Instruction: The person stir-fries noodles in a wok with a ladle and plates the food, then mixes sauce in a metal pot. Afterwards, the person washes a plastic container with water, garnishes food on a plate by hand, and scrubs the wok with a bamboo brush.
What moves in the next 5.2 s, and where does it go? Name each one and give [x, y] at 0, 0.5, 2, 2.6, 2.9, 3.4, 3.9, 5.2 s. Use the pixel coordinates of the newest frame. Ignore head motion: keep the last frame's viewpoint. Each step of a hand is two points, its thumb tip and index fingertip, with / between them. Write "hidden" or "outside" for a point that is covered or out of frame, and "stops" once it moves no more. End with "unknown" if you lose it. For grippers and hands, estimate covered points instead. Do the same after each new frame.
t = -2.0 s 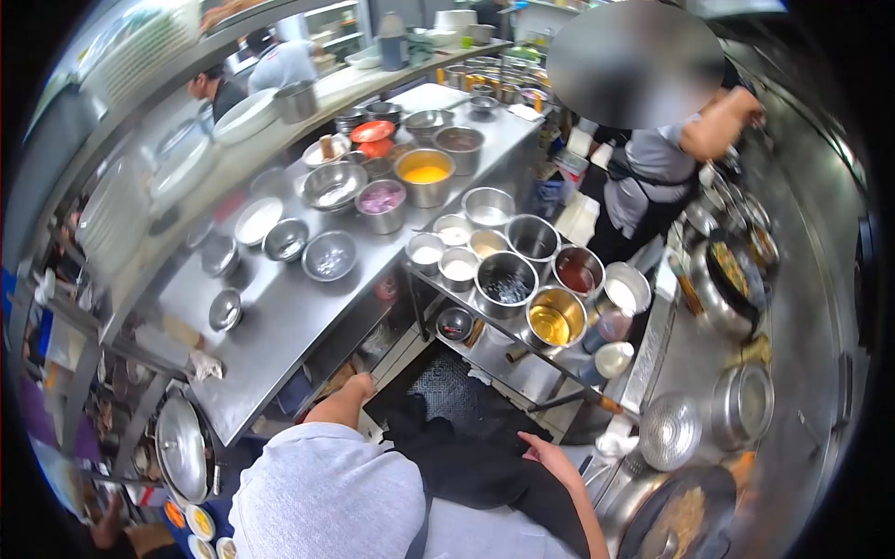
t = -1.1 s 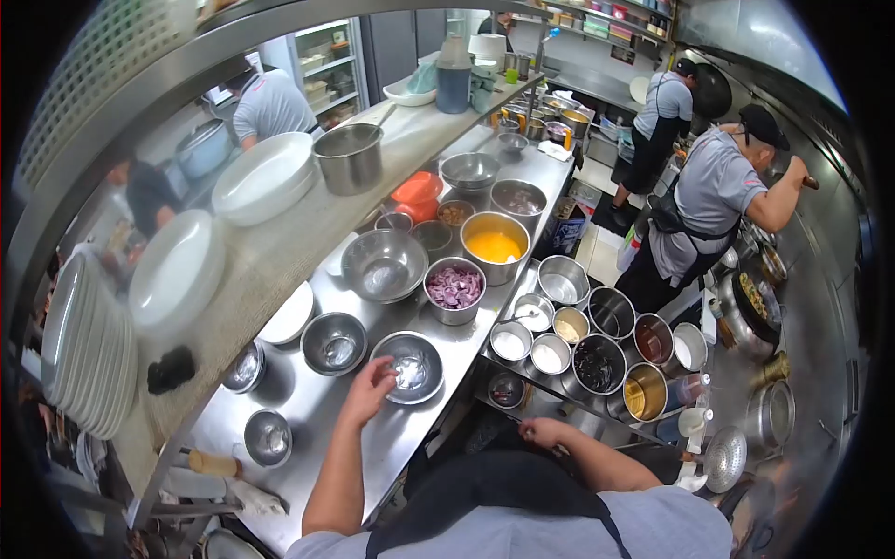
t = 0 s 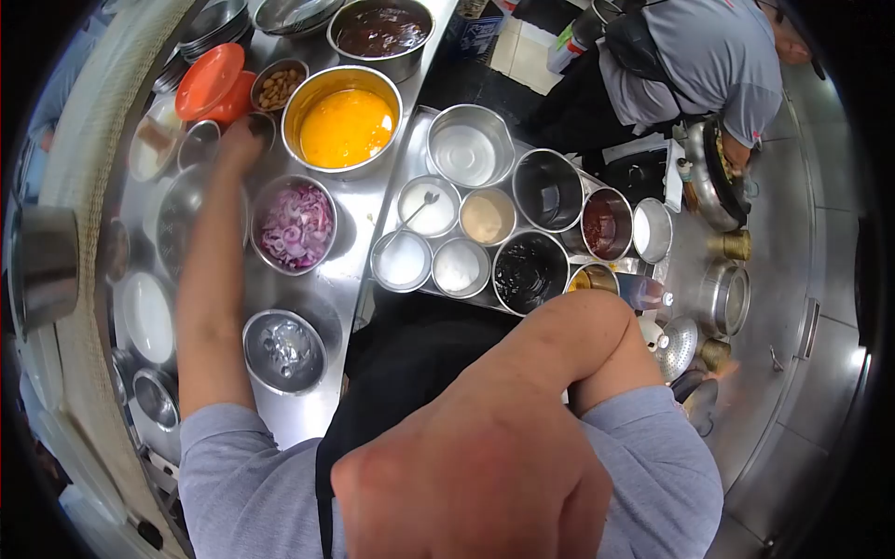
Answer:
black wok: [699, 402] [699, 402] [699, 402] [699, 402] [699, 402] [699, 402] [699, 402] [686, 434]
metal ladle with wooden handle: hidden hidden [651, 480] [651, 480] [659, 474] [646, 490] [644, 503] [667, 476]
handful of green scallions: hidden hidden [232, 137] [221, 142] [615, 239] [715, 448] [690, 450] hidden
left hand: [256, 133]/[248, 118] [258, 147]/[257, 139] [236, 142]/[231, 127] [222, 137]/[215, 125] [602, 239]/[606, 225] [726, 442]/[727, 438] [684, 448]/[686, 444] [656, 457]/[655, 449]
right hand: outside [471, 332]/[444, 295] [530, 349]/[526, 336] [658, 433]/[665, 426] [637, 476]/[648, 478] [619, 491]/[630, 492] [616, 504]/[623, 507] [627, 498]/[649, 488]

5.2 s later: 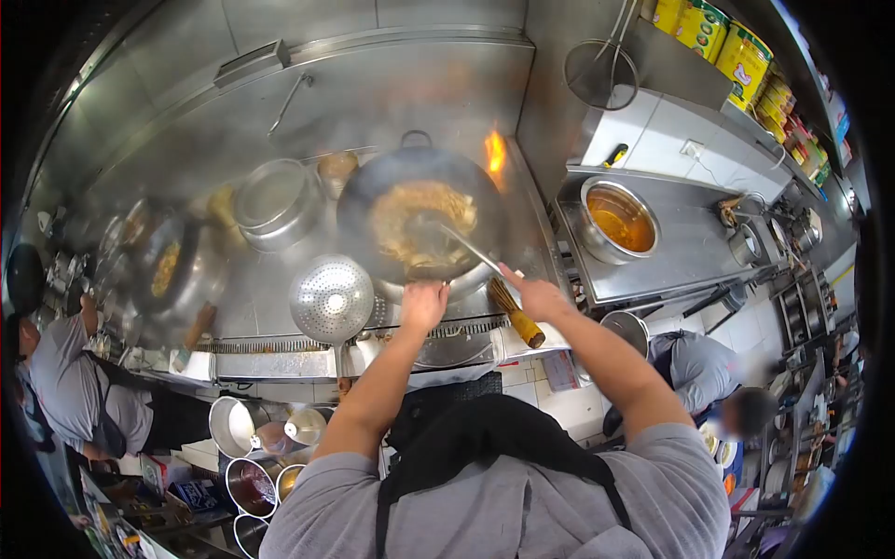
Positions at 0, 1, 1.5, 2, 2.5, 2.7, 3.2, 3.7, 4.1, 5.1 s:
black wok: [418, 214] [424, 217] [417, 209] [420, 211] [422, 215] [417, 233] [422, 233] [414, 213] [422, 210] [412, 210]
metal ladle with wooden handle: [473, 249] [496, 267] [505, 224] [460, 235] [490, 265] [472, 240] [483, 242] [487, 271] [632, 253] [478, 251]
white cloth: [371, 355] [371, 355] [371, 355] [371, 355] [371, 355] [371, 355] [371, 355] [372, 356] [373, 357] [413, 279]
left hand: [450, 292]/[439, 297] [449, 282]/[435, 288] [445, 272]/[446, 258] [449, 268]/[443, 262] [454, 277]/[442, 286] [453, 321]/[441, 325] [458, 311]/[445, 319] [440, 280]/[430, 276] [371, 354]/[348, 335] [397, 262]/[415, 266]
right hand: [531, 302]/[504, 267] [564, 317]/[537, 276] [526, 272]/[522, 236] [537, 261]/[497, 244] [557, 308]/[526, 269] [541, 292]/[507, 261] [544, 289]/[518, 257] [536, 341]/[528, 301] [616, 307]/[633, 282] [546, 322]/[533, 280]

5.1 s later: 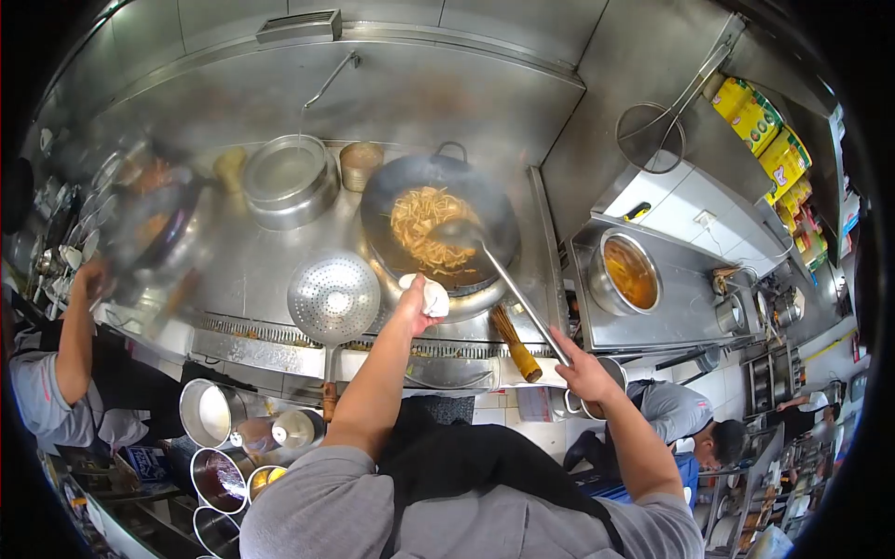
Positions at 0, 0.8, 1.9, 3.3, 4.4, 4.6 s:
black wok: [439, 224] [440, 252] [439, 275] [449, 240] [502, 372] [528, 376]
metal ladle with wooden handle: [512, 285] [533, 296] [506, 279] [487, 300] [539, 254] [519, 238]
white cloth: [429, 295] [449, 320] [430, 383] [432, 323] [592, 358] [582, 328]
stir-fried noodles: [434, 228] [436, 246] [451, 203] [442, 256] [357, 431] [397, 464]
left hand: [418, 275]/[435, 283] [446, 291]/[453, 293] [437, 361]/[436, 355] [433, 302]/[436, 304] [567, 374]/[564, 369] [563, 346]/[560, 344]
right hand: [565, 367]/[561, 325] [595, 342]/[576, 307] [561, 338]/[546, 299] [504, 312]/[494, 296] [560, 213]/[521, 241] [522, 196]/[498, 231]

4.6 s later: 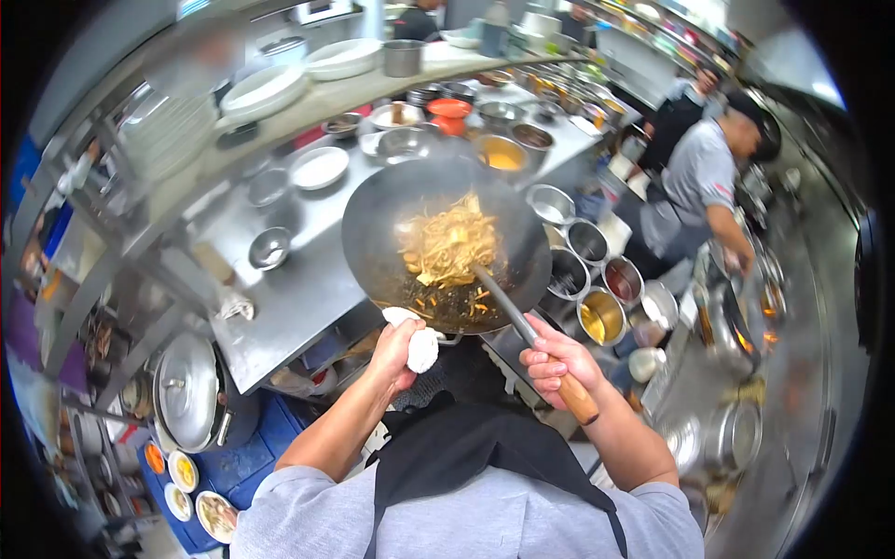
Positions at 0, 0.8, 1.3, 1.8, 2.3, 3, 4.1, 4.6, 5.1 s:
black wok: [446, 245] [421, 263] [427, 191] [370, 181] [361, 181] [368, 185] [366, 196] stops
metal ladle with wooden handle: [515, 316] [507, 274] [501, 198] [452, 169] [444, 157] [447, 163] [479, 181] [472, 186] [470, 174]
white cloth: [417, 344] [449, 349] [454, 262] [390, 230] [374, 224] [385, 239] [389, 259] stops
stir-fried noodles: [447, 240] [402, 264] [395, 207] [353, 187] [346, 189] [356, 193] [428, 159] [433, 174] [433, 174]
left hand: [423, 323]/[424, 326] [440, 333]/[441, 335] [443, 252]/[446, 254] [379, 215]/[379, 217] [363, 206]/[363, 208] [375, 223]/[372, 224] [383, 247]/[370, 245] [379, 250]/[368, 250] [377, 243]/[369, 242]
right hand: [543, 342]/[528, 316] [531, 279]/[509, 271] [522, 209]/[498, 203] [467, 173]/[453, 169] [457, 162]/[447, 158] [469, 168]/[449, 167] [508, 208]/[491, 193] [506, 222]/[493, 195] [513, 212]/[496, 186]

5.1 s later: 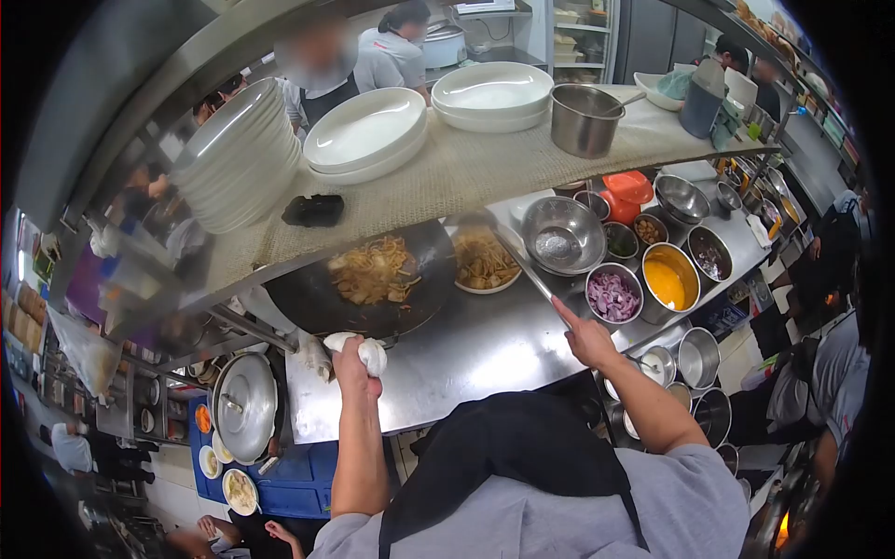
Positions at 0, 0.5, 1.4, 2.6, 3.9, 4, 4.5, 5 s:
black wok: [364, 284] [369, 279] [376, 280] [395, 261] [377, 265] [376, 264] [367, 277] [376, 269]
metal ladle with wooden handle: [531, 273] [515, 286] [485, 268] [546, 222] [535, 220] [512, 229] [501, 251] [563, 233]
white cloth: [366, 354] [371, 343] [379, 347] [384, 311] [373, 320] [372, 320] [358, 332] [363, 332]
left hand: [358, 337]/[356, 332] [362, 324]/[364, 324] [371, 326]/[374, 328] [377, 295]/[376, 294] [364, 302]/[360, 301] [364, 302]/[361, 301] [350, 312]/[351, 312] [355, 313]/[356, 312]
right hand: [572, 338]/[560, 298] [549, 345]/[541, 300] [582, 281]/[544, 265] [644, 232]/[604, 220] [635, 245]/[593, 228] [606, 263]/[569, 240] [582, 277]/[552, 251] [654, 262]/[622, 233]

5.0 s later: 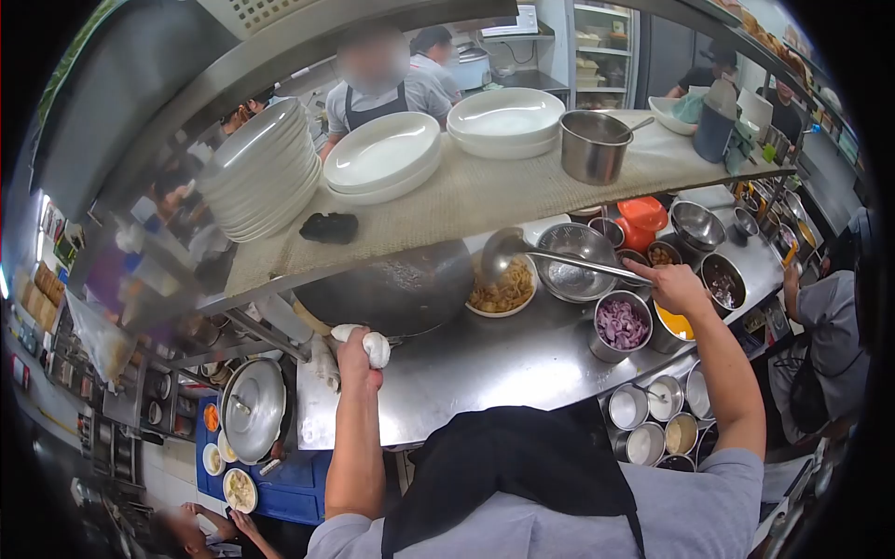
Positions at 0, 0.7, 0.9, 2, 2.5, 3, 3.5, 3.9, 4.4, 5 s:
black wok: [385, 286] [408, 289] [406, 289] [439, 326] outside outside outside stops
metal ladle with wooden handle: [571, 260] [476, 290] [528, 279] [527, 396] outside [340, 537] [371, 526] [385, 558] outside outside
white cloth: [371, 347] [382, 348] [378, 348] [358, 408] outside [431, 505] [463, 514] [523, 482] stops
left hand: [364, 327]/[365, 327] [378, 327]/[379, 329] [374, 327]/[376, 328] [364, 386]/[373, 394] outside [443, 519]/[437, 520] [469, 529]/[466, 530] [526, 477]/[541, 490] [517, 453]/[540, 466] [484, 324]/[493, 328]
right hand: [660, 290]/[630, 260] [568, 311]/[533, 287] [613, 297]/[581, 275] [523, 492]/[536, 468] outside [323, 465]/[327, 480] [362, 453]/[365, 468] [374, 471]/[376, 490] outside outside

